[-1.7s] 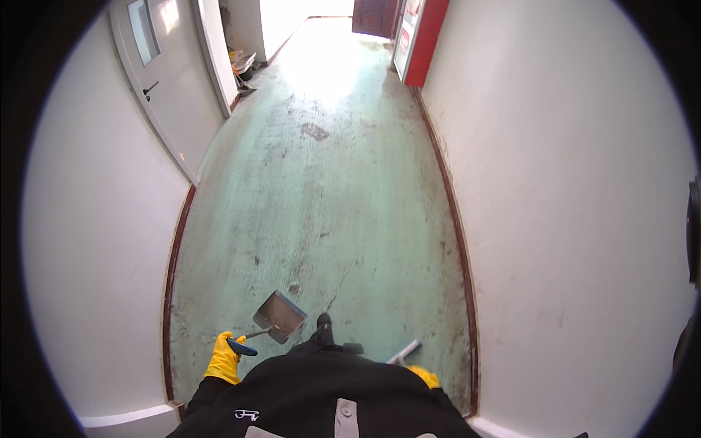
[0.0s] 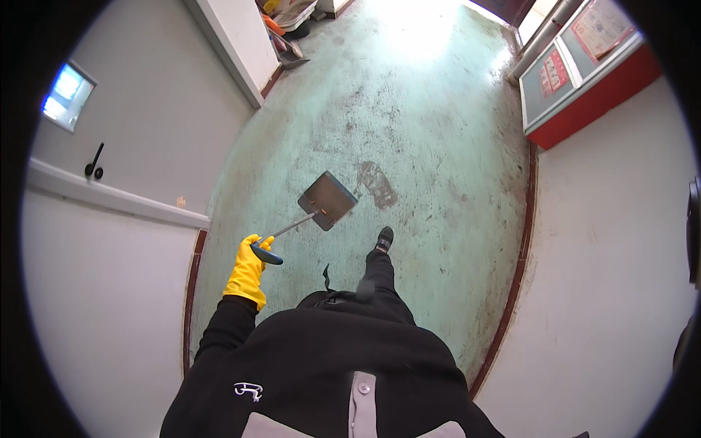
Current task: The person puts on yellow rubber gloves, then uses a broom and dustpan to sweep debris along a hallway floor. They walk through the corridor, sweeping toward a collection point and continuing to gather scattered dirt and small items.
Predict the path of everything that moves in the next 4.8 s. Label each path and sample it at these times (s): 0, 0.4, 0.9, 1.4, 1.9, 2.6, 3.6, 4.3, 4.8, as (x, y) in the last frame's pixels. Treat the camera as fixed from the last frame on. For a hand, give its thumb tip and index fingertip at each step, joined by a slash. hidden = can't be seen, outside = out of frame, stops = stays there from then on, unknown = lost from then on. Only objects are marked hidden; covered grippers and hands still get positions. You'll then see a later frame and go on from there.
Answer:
gray long-handled dustpan with blue grip: (328, 201) (323, 156) (313, 121) (343, 57) (339, 45) (339, 38) (336, 32) (345, 29) (362, 5)
broom with blue bristles: hidden (418, 235) (424, 165) (437, 146) (418, 70) (382, 31) (351, 26) (413, 39) (424, 25)
left hand: (252, 239)/(260, 242) (248, 201)/(257, 203) (266, 130)/(269, 137) (290, 68)/(296, 71) (300, 52)/(307, 55) (311, 42)/(317, 46) (321, 33)/(322, 40) (320, 33)/(326, 35) (333, 1)/(338, 4)
right hand: (425, 351)/(422, 349) (438, 238)/(438, 242) (440, 188)/(437, 188) (432, 148)/(429, 149) (427, 74)/(424, 76) (394, 37)/(395, 39) (385, 32)/(384, 34) (430, 49)/(431, 52) (427, 26)/(425, 26)

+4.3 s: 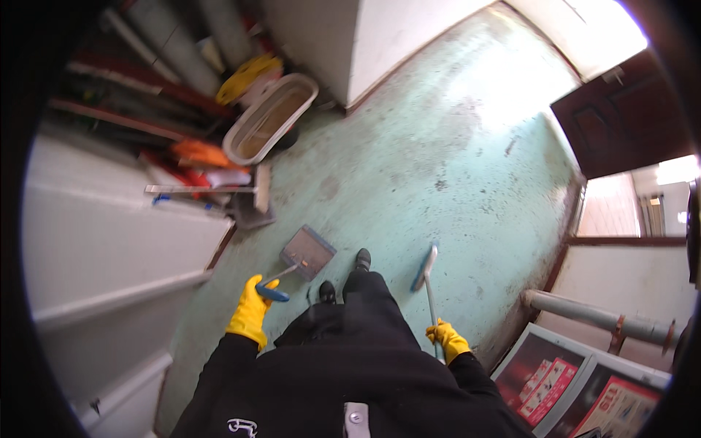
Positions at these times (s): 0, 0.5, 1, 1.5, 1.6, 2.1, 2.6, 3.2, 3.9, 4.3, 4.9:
gray long-handled dustpan with blue grip: (308, 253) (372, 154) (428, 76) (463, 58) (467, 58) (471, 35) (492, 28) (513, 27) (519, 22) (537, 27) (538, 25)
broom with blue bristles: (425, 267) (457, 257) (494, 147) (496, 176) (496, 174) (519, 114) (525, 96) (537, 60) (548, 56) (557, 60) (559, 54)
left hand: (258, 274)/(269, 279) (299, 169)/(311, 178) (366, 69)/(378, 80) (419, 37)/(424, 45) (424, 35)/(429, 44) (442, 11)/(446, 19) (468, 6)/(473, 13) outside/(489, 3) (506, 3)/(506, 7) (520, 4)/(519, 7) (528, 7)/(528, 10)
right hand: (428, 328)/(430, 323) (460, 262)/(457, 263) (501, 182)/(498, 183) (492, 177)/(489, 179) (494, 171)/(491, 173) (509, 108)/(506, 107) (520, 96)/(519, 98) (539, 62)/(539, 62) (546, 53)/(544, 54) (553, 56)/(552, 55) (560, 55)/(559, 56)

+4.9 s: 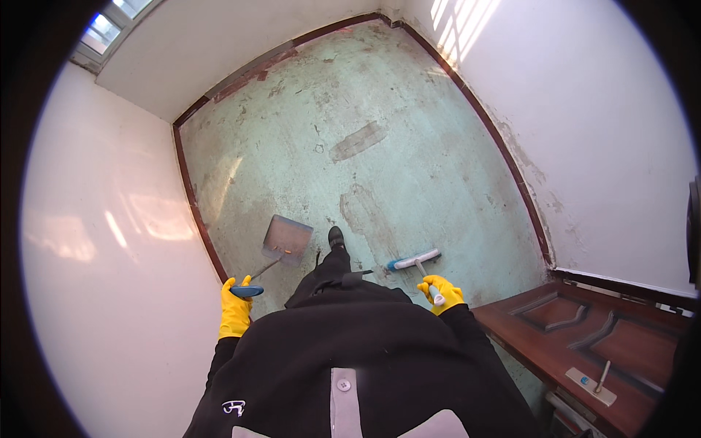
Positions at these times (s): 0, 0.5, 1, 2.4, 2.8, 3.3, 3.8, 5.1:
gray long-handled dustpan with blue grip: (287, 240) (293, 123) (285, 72) (316, 17) (324, 7) (326, 7) (323, 7) (313, 18)
broom with blue bristles: (415, 260) (422, 222) (392, 90) outside (377, 7) (363, 6) (341, 16) (359, 12)
left hand: (228, 275)/(239, 277) (229, 158)/(237, 163) (222, 102)/(223, 109) (281, 20)/(284, 26) (298, 9)/(300, 15) (301, 5)/(302, 13) (305, 5)/(306, 12) (288, 28)/(292, 35)
right hand: (429, 285)/(426, 279) (421, 239)/(418, 236) (394, 99)/(392, 100) (379, 11)/(386, 16) (386, 24)/(389, 25) (397, 18)/(396, 19) (377, 24)/(376, 27) (387, 22)/(386, 24)

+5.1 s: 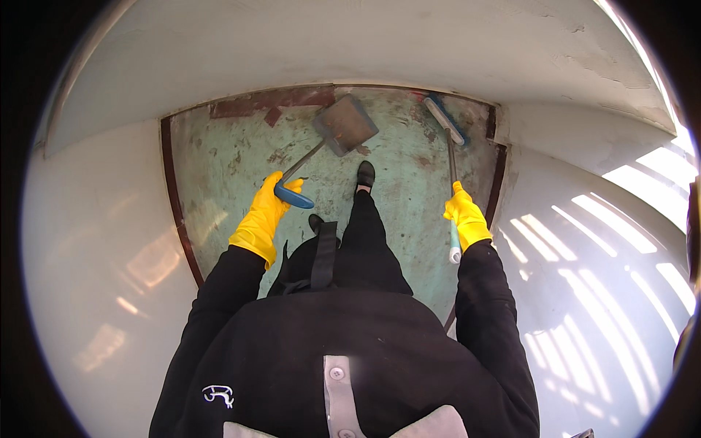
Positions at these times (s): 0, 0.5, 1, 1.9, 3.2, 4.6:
gray long-handled dustpan with blue grip: (345, 126) (295, 183) (275, 203) (230, 243) (227, 279) (247, 292)
broom with blue bristles: (446, 120) (381, 125) (312, 178) (310, 208) (227, 264) (191, 174)
left hand: (278, 170)/(285, 174) (247, 224)/(258, 227) (242, 225)/(250, 226) (223, 295)/(233, 291) (227, 308)/(235, 306) (266, 351)/(271, 348)
right hand: (450, 206)/(455, 188) (427, 220)/(425, 201) (364, 251)/(362, 230) (334, 248)/(337, 246) (272, 257)/(266, 245) (221, 181)/(219, 163)

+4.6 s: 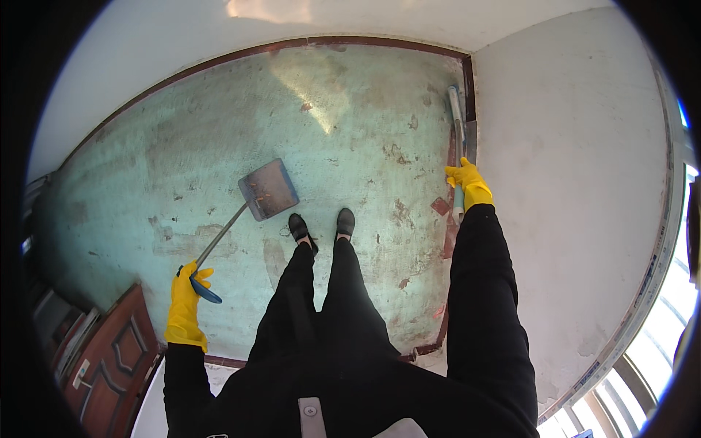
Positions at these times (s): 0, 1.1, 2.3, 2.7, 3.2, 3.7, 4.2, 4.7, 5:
gray long-handled dustpan with blue grip: (268, 191) (255, 273) (205, 285) (189, 294) (188, 327) (178, 311) (145, 282) (164, 319) (168, 324)
broom with blue bristles: (456, 114) (392, 229) (269, 209) (202, 267) (260, 264) (185, 257) (241, 232) (137, 219) (146, 299)
left hand: (191, 262)/(196, 263) (209, 303)/(214, 304) (178, 321)/(183, 319) (176, 325)/(183, 323) (181, 341)/(189, 338) (169, 340)/(175, 337) (166, 354)/(168, 351) (177, 365)/(180, 362) (180, 363)/(184, 361)
right hand: (445, 171)/(458, 161) (386, 295)/(400, 275) (306, 289)/(308, 266) (283, 333)/(276, 311) (301, 317)/(304, 302) (253, 315)/(257, 293) (253, 236)/(255, 240) (167, 243)/(166, 226) (168, 305)/(165, 297)

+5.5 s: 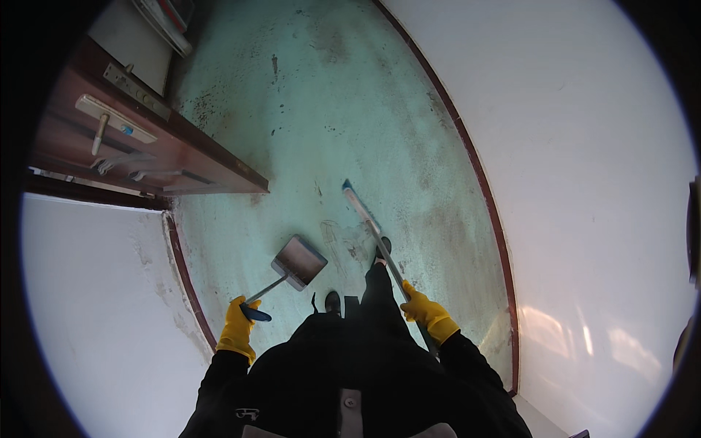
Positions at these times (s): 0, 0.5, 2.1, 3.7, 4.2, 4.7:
gray long-handled dustpan with blue grip: (299, 263) (333, 148) (301, 34) outside outside outside
broom with blue bristles: (360, 208) (441, 166) (401, 25) outside outside outside
left hand: (240, 297)/(245, 299) (246, 200)/(256, 204) (256, 40)/(262, 43) outside outside outside
right hand: (403, 306)/(405, 286) (448, 208)/(449, 211) (402, 29)/(400, 33) outside outside outside

